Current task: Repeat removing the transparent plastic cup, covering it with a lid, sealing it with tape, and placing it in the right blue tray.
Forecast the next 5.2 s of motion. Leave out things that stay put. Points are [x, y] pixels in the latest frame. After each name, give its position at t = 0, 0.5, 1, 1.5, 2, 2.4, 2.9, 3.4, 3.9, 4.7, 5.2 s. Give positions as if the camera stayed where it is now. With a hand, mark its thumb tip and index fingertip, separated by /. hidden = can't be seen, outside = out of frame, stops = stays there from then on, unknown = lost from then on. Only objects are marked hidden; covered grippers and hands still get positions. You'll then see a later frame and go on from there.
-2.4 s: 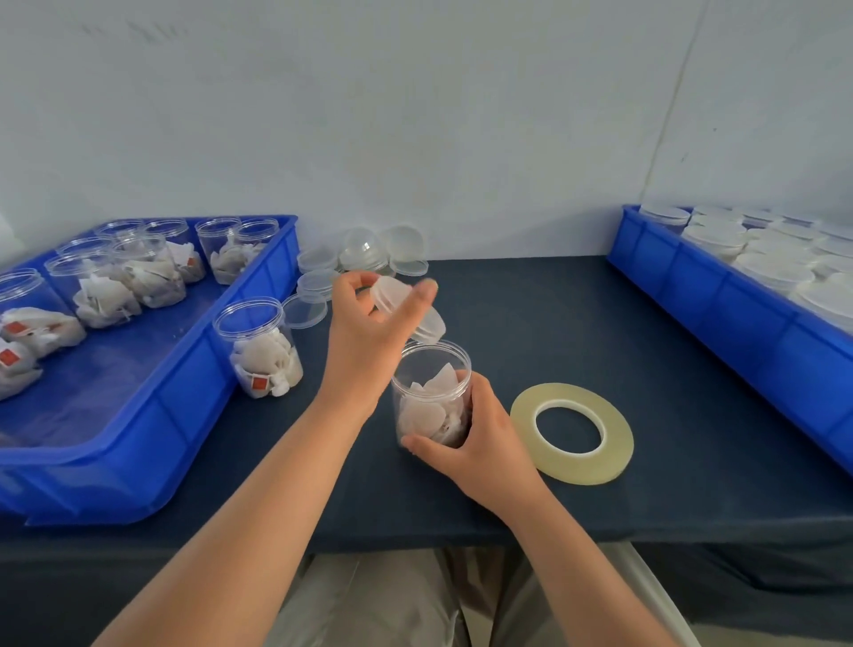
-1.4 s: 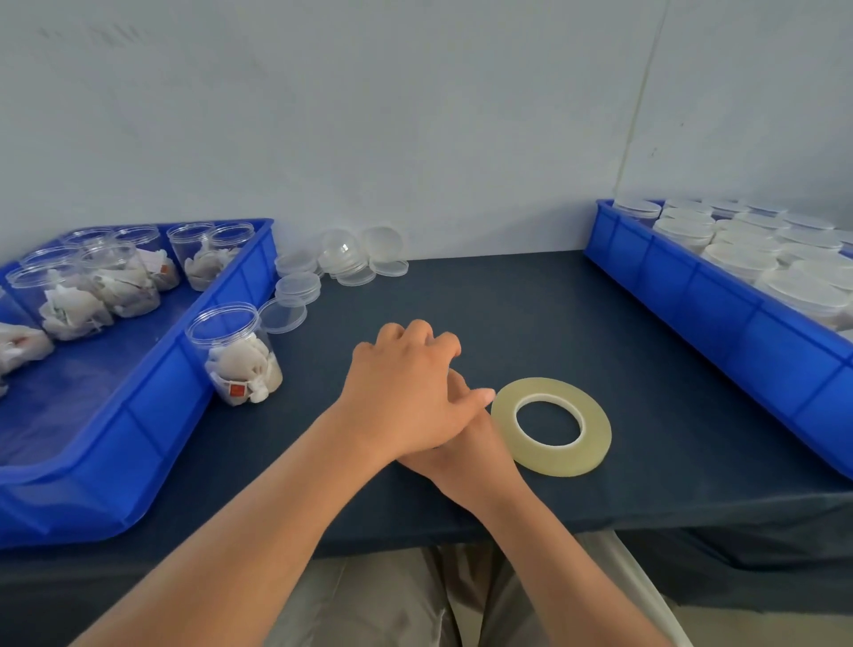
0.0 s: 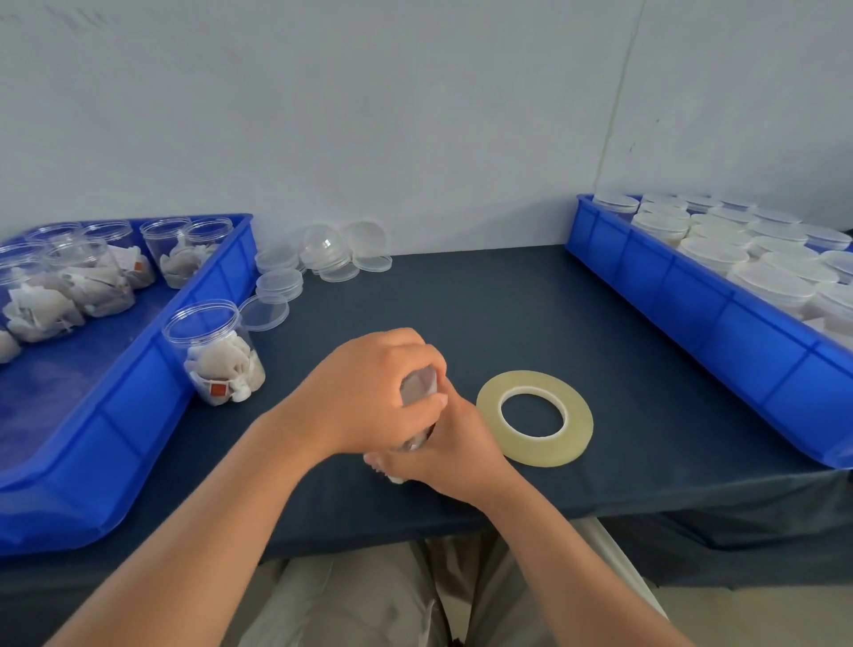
clear plastic cup of tea bags: [416, 434] [403, 429] [403, 424] [414, 406] [417, 395] [417, 395] [417, 395] [417, 395] [417, 395] [457, 439] [461, 440]
translucent round plastic lid: [411, 382] [403, 372] [402, 370] [412, 355] [411, 351] [411, 351] [411, 351] [411, 351] [411, 351] [452, 373] [460, 378]
yellowish tape roll: [534, 418] [534, 418] [534, 418] [538, 417] [539, 372] [534, 380] [519, 399] [503, 414] [488, 423] [532, 433] [533, 435]
left hand: [442, 393]/[442, 383] [456, 383]/[416, 331] [436, 401]/[429, 343] [455, 388]/[447, 334] [512, 400]/[492, 345] [490, 409]/[477, 371] [474, 404]/[465, 376] [447, 412]/[451, 414] [420, 401]/[415, 364] [487, 401]/[448, 341] [489, 408]/[450, 360]
right hand: [368, 456]/[397, 386] [376, 451]/[392, 384] [361, 456]/[406, 361] [499, 452]/[532, 447] [546, 393]/[541, 408] [518, 417]/[527, 422] [481, 428]/[513, 438] [464, 452]/[497, 416] [478, 429]/[457, 428] [492, 412]/[480, 418] [491, 411]/[482, 413]

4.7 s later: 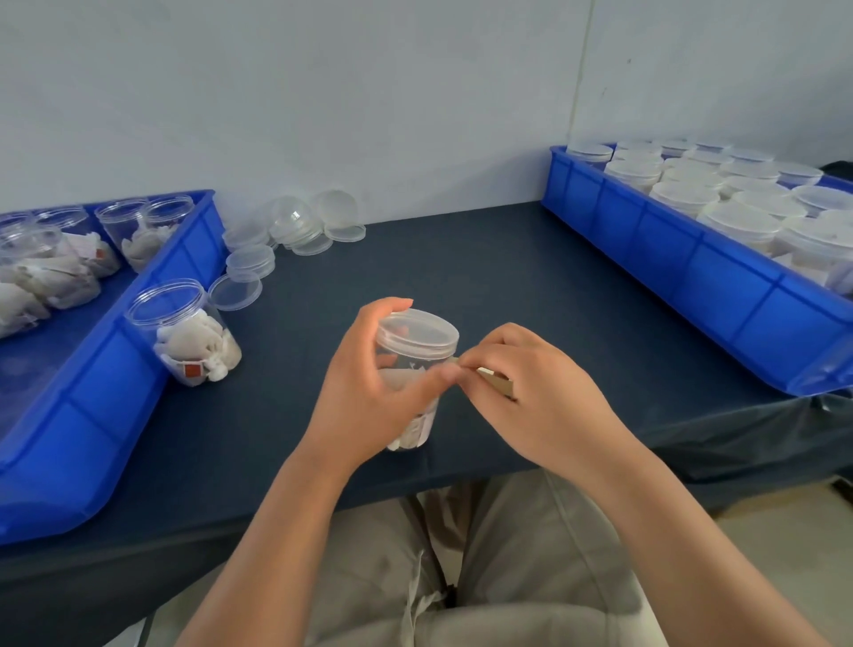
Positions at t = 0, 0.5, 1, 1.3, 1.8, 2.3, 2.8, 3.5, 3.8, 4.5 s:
clear plastic cup of tea bags: [411, 390] [417, 391] [400, 384] [391, 388] [393, 415] [400, 422] [408, 412] [381, 403] [394, 417] [375, 401]
translucent round plastic lid: [417, 331] [426, 336] [404, 324] [397, 326] [406, 348] [417, 355] [428, 350] [395, 340] [413, 356] [383, 338]
yellowish tape roll: [498, 383] [501, 386] [487, 387] [483, 377] [495, 371] [503, 371] [497, 369] [489, 366] [484, 364] [466, 385]
left hand: [453, 356]/[413, 300] [457, 363]/[417, 320] [416, 341]/[396, 313] [405, 339]/[394, 316] [393, 344]/[405, 336] [406, 343]/[418, 338] [395, 335]/[403, 308] [386, 342]/[374, 319] [387, 342]/[410, 338] [383, 335]/[385, 326]
right hand: [461, 367]/[452, 375] [461, 367]/[454, 370] [447, 402]/[442, 358] [465, 377]/[456, 351] [471, 371]/[462, 349] [481, 367]/[475, 351] [471, 359]/[456, 337] [467, 373]/[450, 330] [459, 375]/[437, 332] [449, 386]/[447, 320]

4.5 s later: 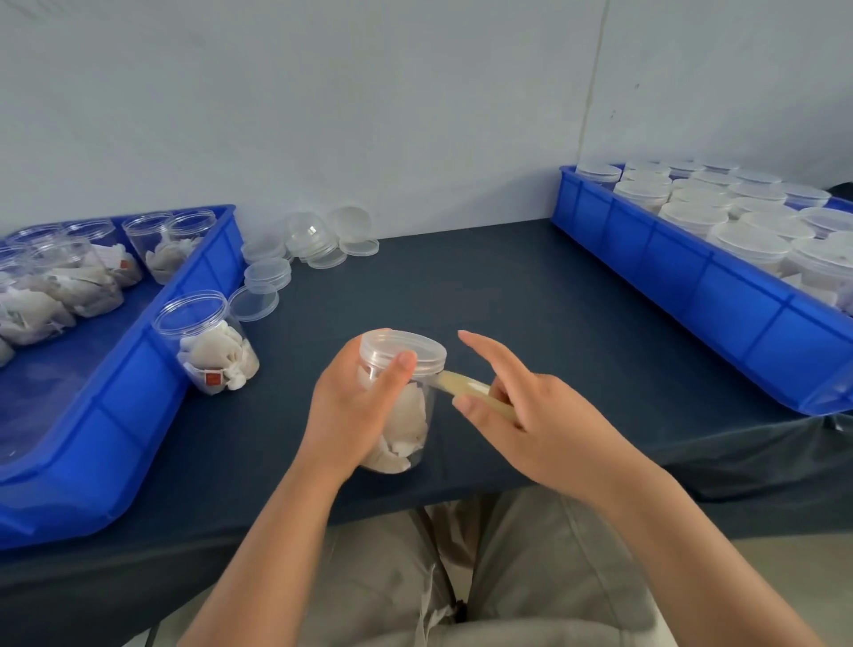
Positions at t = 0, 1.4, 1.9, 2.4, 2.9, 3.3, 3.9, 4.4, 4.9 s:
clear plastic cup of tea bags: [401, 411] [398, 415] [409, 426] [409, 412] [404, 425] [419, 413] [427, 412] stops
translucent round plastic lid: [403, 351] [400, 356] [427, 368] [418, 361] [411, 369] [413, 365] [424, 363] [419, 371] [425, 361]
yellowish tape roll: [485, 398] [498, 386] [512, 381] [505, 379] [503, 377] [499, 384] [507, 386] [514, 373] [523, 374]
left hand: [403, 349]/[403, 339] [408, 364]/[382, 318] [417, 354]/[432, 352] [448, 375]/[400, 322] [394, 356]/[410, 339] [443, 404]/[409, 346] [461, 397]/[415, 347] [451, 404]/[413, 355] [462, 393]/[419, 346]
right hand: [466, 399]/[464, 335] [459, 399]/[448, 351] [467, 398]/[448, 351] [448, 394]/[439, 353] [462, 400]/[454, 394] [463, 394]/[462, 409] [479, 387]/[470, 400] [478, 382]/[467, 396] [501, 384]/[496, 401]

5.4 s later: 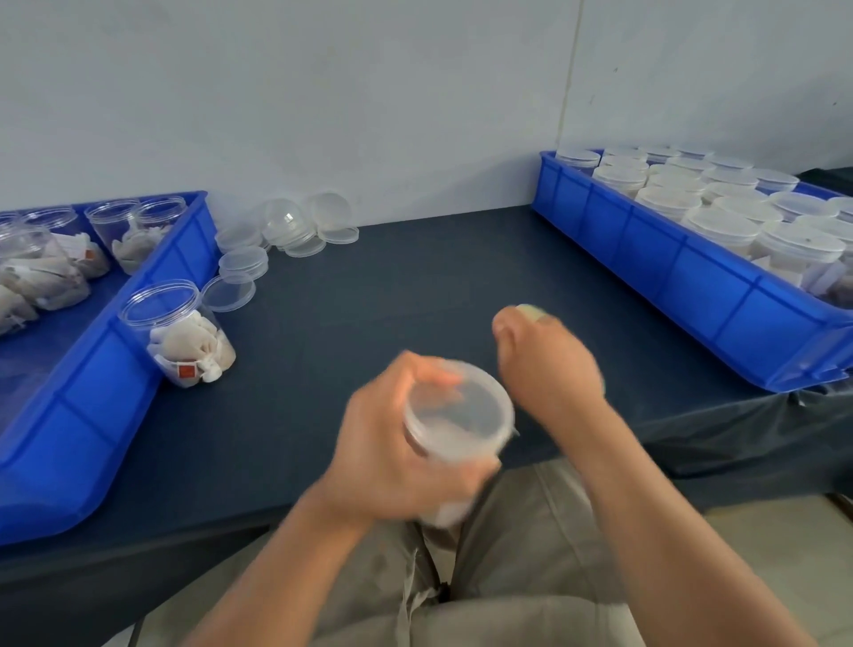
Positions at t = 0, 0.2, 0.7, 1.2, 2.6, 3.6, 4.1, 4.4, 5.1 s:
clear plastic cup of tea bags: [453, 454] [467, 494] [414, 365] [425, 383] [416, 380] [820, 167] [828, 237] [809, 264] [789, 253]
translucent round plastic lid: [458, 407] [469, 439] [405, 319] [421, 343] [420, 328] outside outside [817, 237] [797, 228]
yellowish tape roll: [540, 328] [545, 316] [542, 349] [539, 357] stops
left hand: [492, 446]/[446, 372] [493, 472]/[460, 403] [438, 351]/[400, 303] [453, 372]/[412, 311] [395, 324]/[412, 304] [377, 324]/[409, 319] [370, 327]/[406, 325] [382, 326]/[409, 329] [395, 337]/[415, 341]
right hand: [515, 332]/[507, 347] [519, 324]/[510, 336] [488, 366]/[482, 338] [440, 366]/[436, 319] [445, 353]/[439, 322] [810, 140]/outside [807, 221]/[851, 205] [754, 260]/[763, 239] [771, 287]/[817, 254]

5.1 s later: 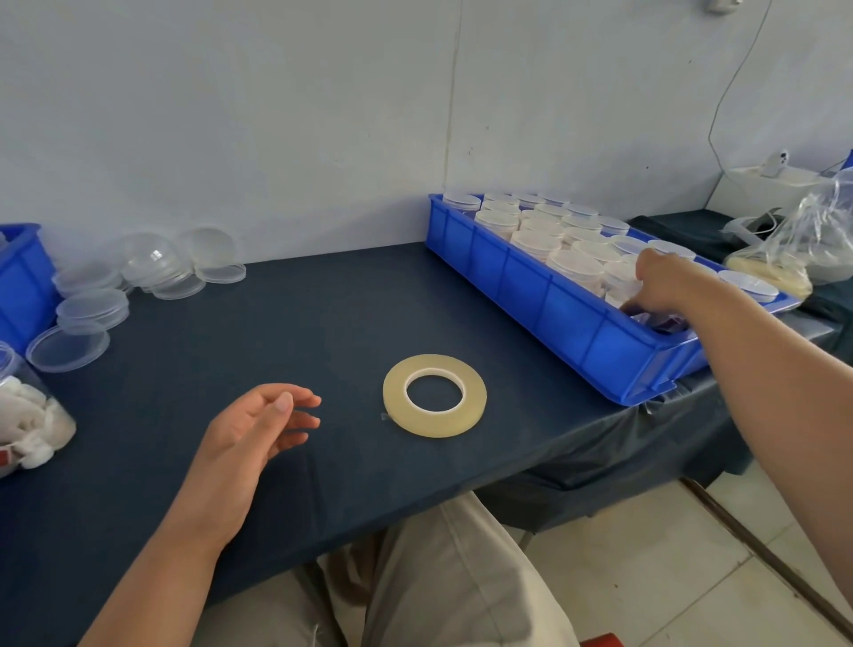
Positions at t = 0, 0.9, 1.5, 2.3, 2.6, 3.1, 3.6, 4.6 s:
clear plastic cup of tea bags: [21, 411] [21, 411] outside [308, 417] stops
translucent round plastic lid: [68, 347] [68, 347] [68, 347] [68, 347] [68, 347] [132, 373] [181, 430] [182, 390]
left hand: [277, 394]/[305, 393] [289, 392]/[271, 445] [83, 371]/[14, 354] [305, 418]/[308, 411] [159, 334]/[166, 330] [165, 380]/[108, 350] [222, 425]/[186, 405] [168, 364]/[174, 410]
right hand: [617, 317]/[645, 289] [338, 431]/[330, 454] [343, 437]/[322, 457] [272, 475]/[305, 382] stops

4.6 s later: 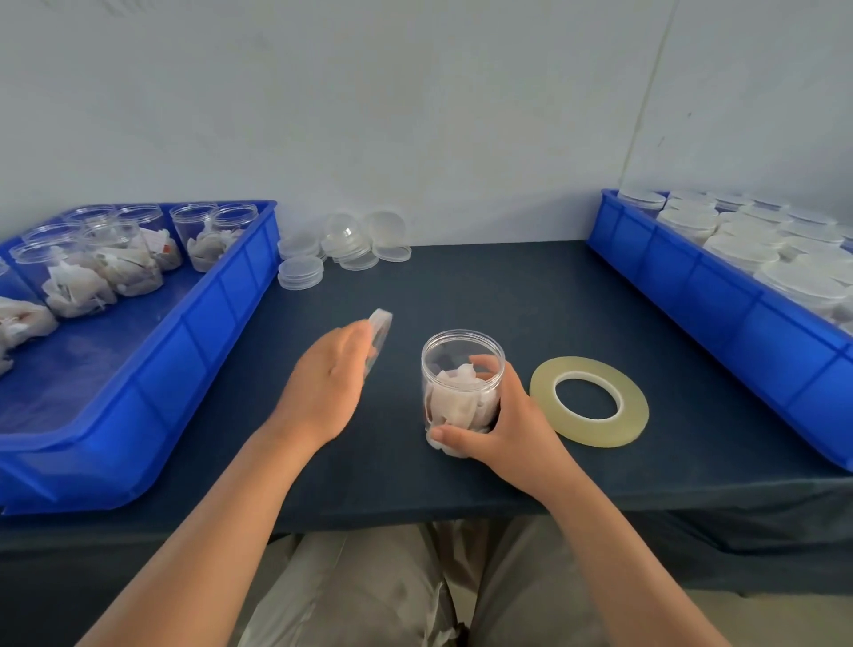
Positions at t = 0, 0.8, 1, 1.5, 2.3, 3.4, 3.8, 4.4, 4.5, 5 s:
yellowish tape roll: [589, 400] [589, 400] [589, 400] [589, 400] [589, 400] [589, 400] [589, 400] [573, 387] [567, 380] [545, 384]
clear plastic cup of tea bags: [462, 394] [464, 399] [463, 403] [462, 412] [469, 408] [465, 408] [465, 404] [459, 368] stops
translucent round plastic lid: [375, 343] [469, 353] [470, 357] [473, 359] [479, 363] [472, 362] [468, 356] [454, 334] stops
left hand: [370, 319]/[364, 359] [501, 403]/[472, 335] [506, 415]/[500, 339] [559, 398]/[482, 399] [513, 369]/[509, 361] [515, 379]/[477, 311] [507, 381]/[476, 314] [527, 382]/[507, 349] [542, 397]/[520, 355] [500, 365]/[499, 370]
right hand: [429, 434]/[468, 360] [427, 435]/[465, 364] [428, 438]/[463, 364] [428, 436]/[449, 381] [431, 439]/[461, 373] [437, 434]/[457, 371] [479, 420]/[509, 344] [565, 424]/[588, 422] [563, 419]/[579, 416] [530, 413]/[548, 408]

